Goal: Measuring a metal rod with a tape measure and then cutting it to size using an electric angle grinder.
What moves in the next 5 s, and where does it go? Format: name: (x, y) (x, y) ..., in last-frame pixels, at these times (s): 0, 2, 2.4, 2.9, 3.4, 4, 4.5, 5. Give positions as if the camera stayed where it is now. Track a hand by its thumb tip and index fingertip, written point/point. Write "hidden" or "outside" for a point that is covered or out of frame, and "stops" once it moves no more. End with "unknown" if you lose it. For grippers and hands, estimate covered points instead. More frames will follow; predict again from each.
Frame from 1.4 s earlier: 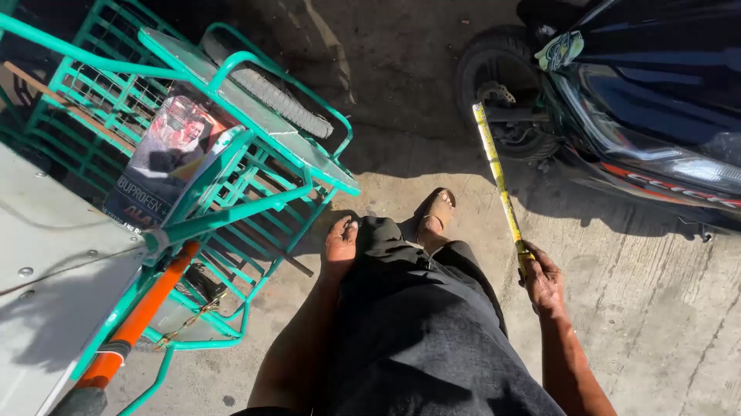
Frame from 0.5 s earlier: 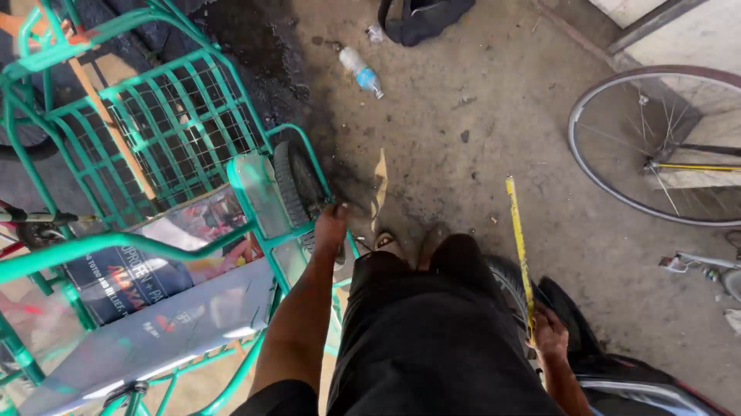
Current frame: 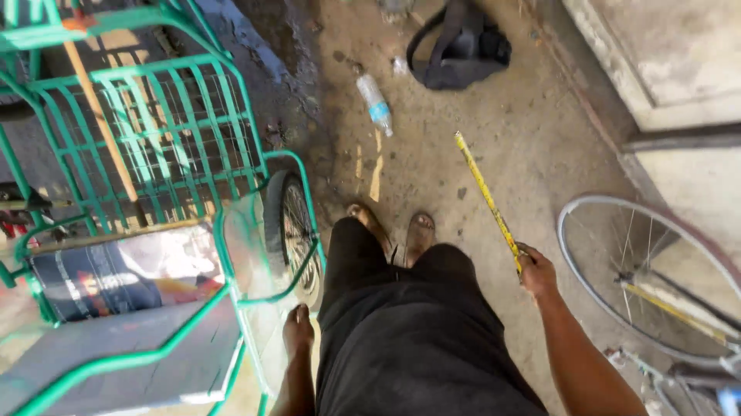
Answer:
yellow tape measure: (520, 261) hidden hidden hidden outside outside outside outside
left hand: (303, 304)/(301, 304) outside outside outside outside outside outside outside
right hand: (522, 256)/(515, 246) outside/(415, 7) outside outside outside outside outside outside

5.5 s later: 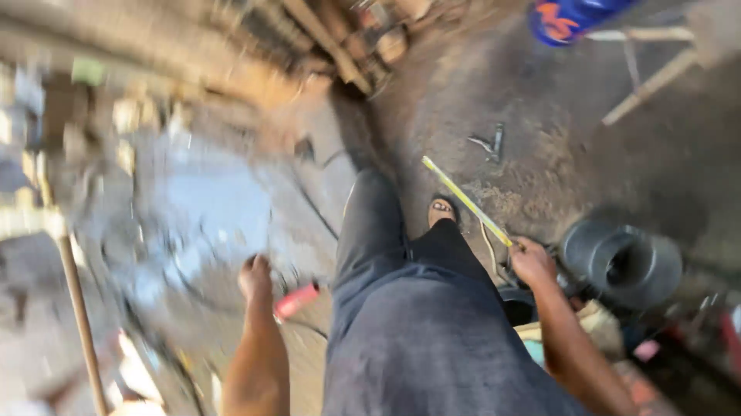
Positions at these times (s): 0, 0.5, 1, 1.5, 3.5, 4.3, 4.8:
yellow tape measure: (513, 248) (546, 245) (380, 290) (344, 337) (454, 353) outside outside
left hand: (265, 258)/(270, 261) (314, 311)/(315, 305) (357, 286)/(362, 276) (322, 339)/(330, 324) (452, 363)/(447, 349) outside outside
right hand: (515, 245)/(520, 241) (536, 237)/(528, 228) (361, 287)/(354, 278) (325, 335)/(318, 329) unknown

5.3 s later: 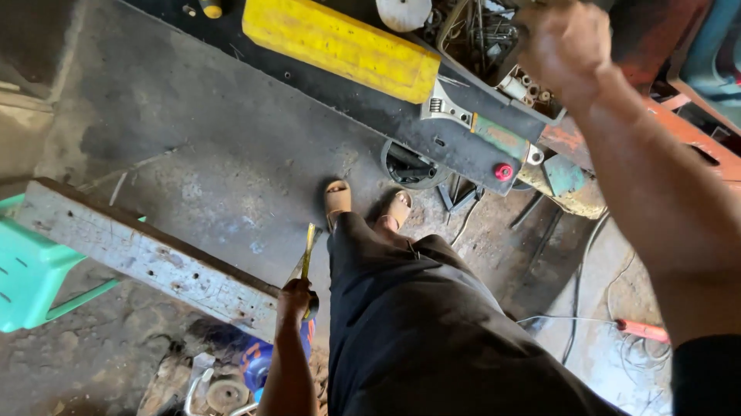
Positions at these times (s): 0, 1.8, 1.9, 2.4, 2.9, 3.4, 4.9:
yellow tape measure: (308, 303) (243, 289) (242, 295) (243, 289) (233, 278) (221, 266) (610, 323)
left hand: (305, 283)/(312, 287) (245, 267)/(252, 271) (242, 273)/(249, 276) (244, 267)/(251, 269) (241, 255)/(246, 262) (231, 243)/(235, 250) (607, 326)/(595, 309)
right hand: (535, 30)/(523, 28) outside outside (428, 38)/(419, 17) (435, 39)/(435, 15) (429, 38)/(429, 18) outside

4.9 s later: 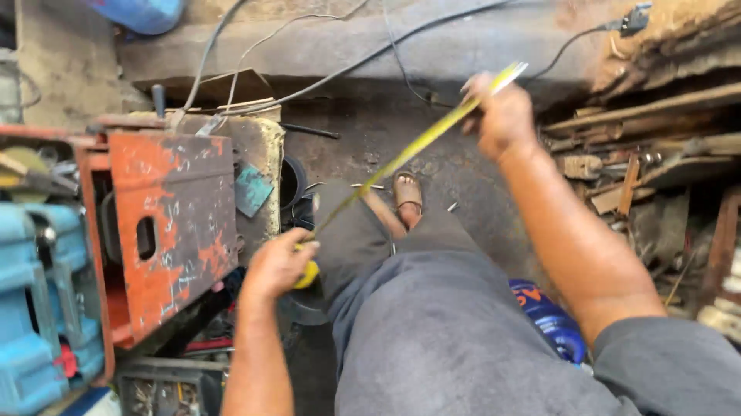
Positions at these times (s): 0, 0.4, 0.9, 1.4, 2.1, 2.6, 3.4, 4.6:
yellow tape measure: (304, 272) (233, 100) outside outside outside outside outside outside
left hand: (315, 247)/(312, 239) (250, 83)/(247, 90) outside outside outside outside outside outside
right hand: (472, 81)/(468, 90) outside outside outside outside outside outside outside

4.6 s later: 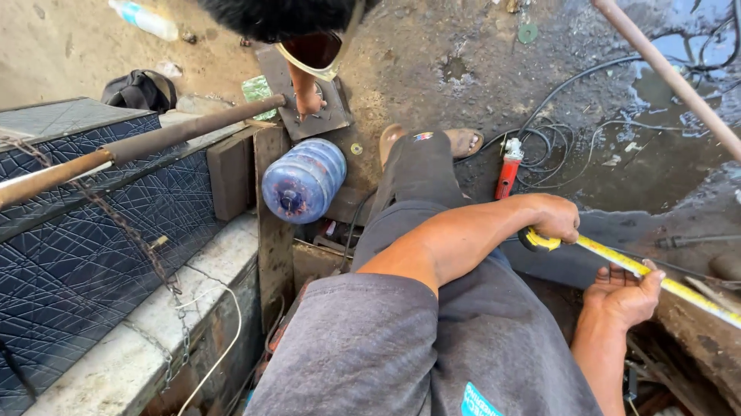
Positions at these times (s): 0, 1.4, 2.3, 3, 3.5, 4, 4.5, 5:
yellow tape measure: (541, 238) (377, 234) (201, 269) (194, 249) (310, 221) (379, 251) (397, 268) (424, 269)
left hand: (572, 240)/(560, 241) (386, 227)/(389, 226) (190, 253)/(190, 266) (189, 233)/(189, 232) (320, 206)/(317, 202) (392, 242)/(387, 238) (403, 276)/(413, 252) (420, 261)/(434, 233)
right hand: (659, 275)/(644, 265) (562, 275)/(538, 274) (534, 283)/(534, 284) (501, 283)/(504, 280) (516, 287)/(521, 283) (518, 228)/(522, 216) (420, 259)/(416, 253) (435, 274)/(433, 257)

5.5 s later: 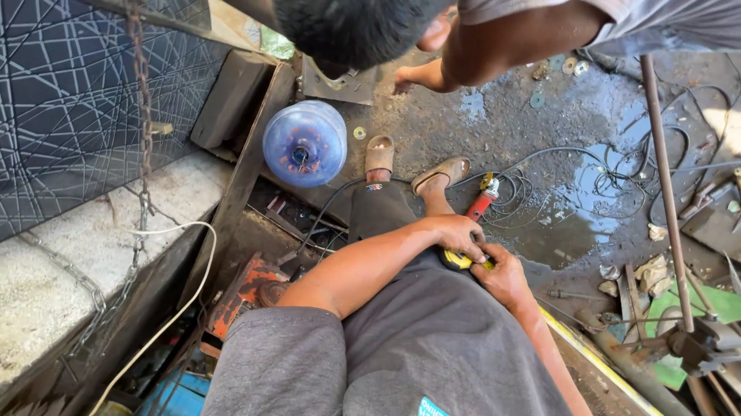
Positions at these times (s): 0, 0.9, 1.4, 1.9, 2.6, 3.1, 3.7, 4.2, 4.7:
yellow tape measure: (459, 258) (419, 247) (479, 177) (464, 124) (454, 113) (452, 112) (455, 113) (455, 112) (450, 121)
left hand: (485, 262)/(486, 247) (424, 222)/(421, 222) (463, 165)/(466, 164) (431, 113)/(436, 114) (422, 105)/(429, 106) stops
right hand: (471, 266)/(472, 248) (475, 209)/(476, 195) (474, 184)/(479, 175) (455, 131)/(462, 118) (446, 121)/(449, 107) (444, 120)/(448, 106) (447, 121)/(452, 107) (447, 120)/(451, 105) (441, 129)/(446, 114)

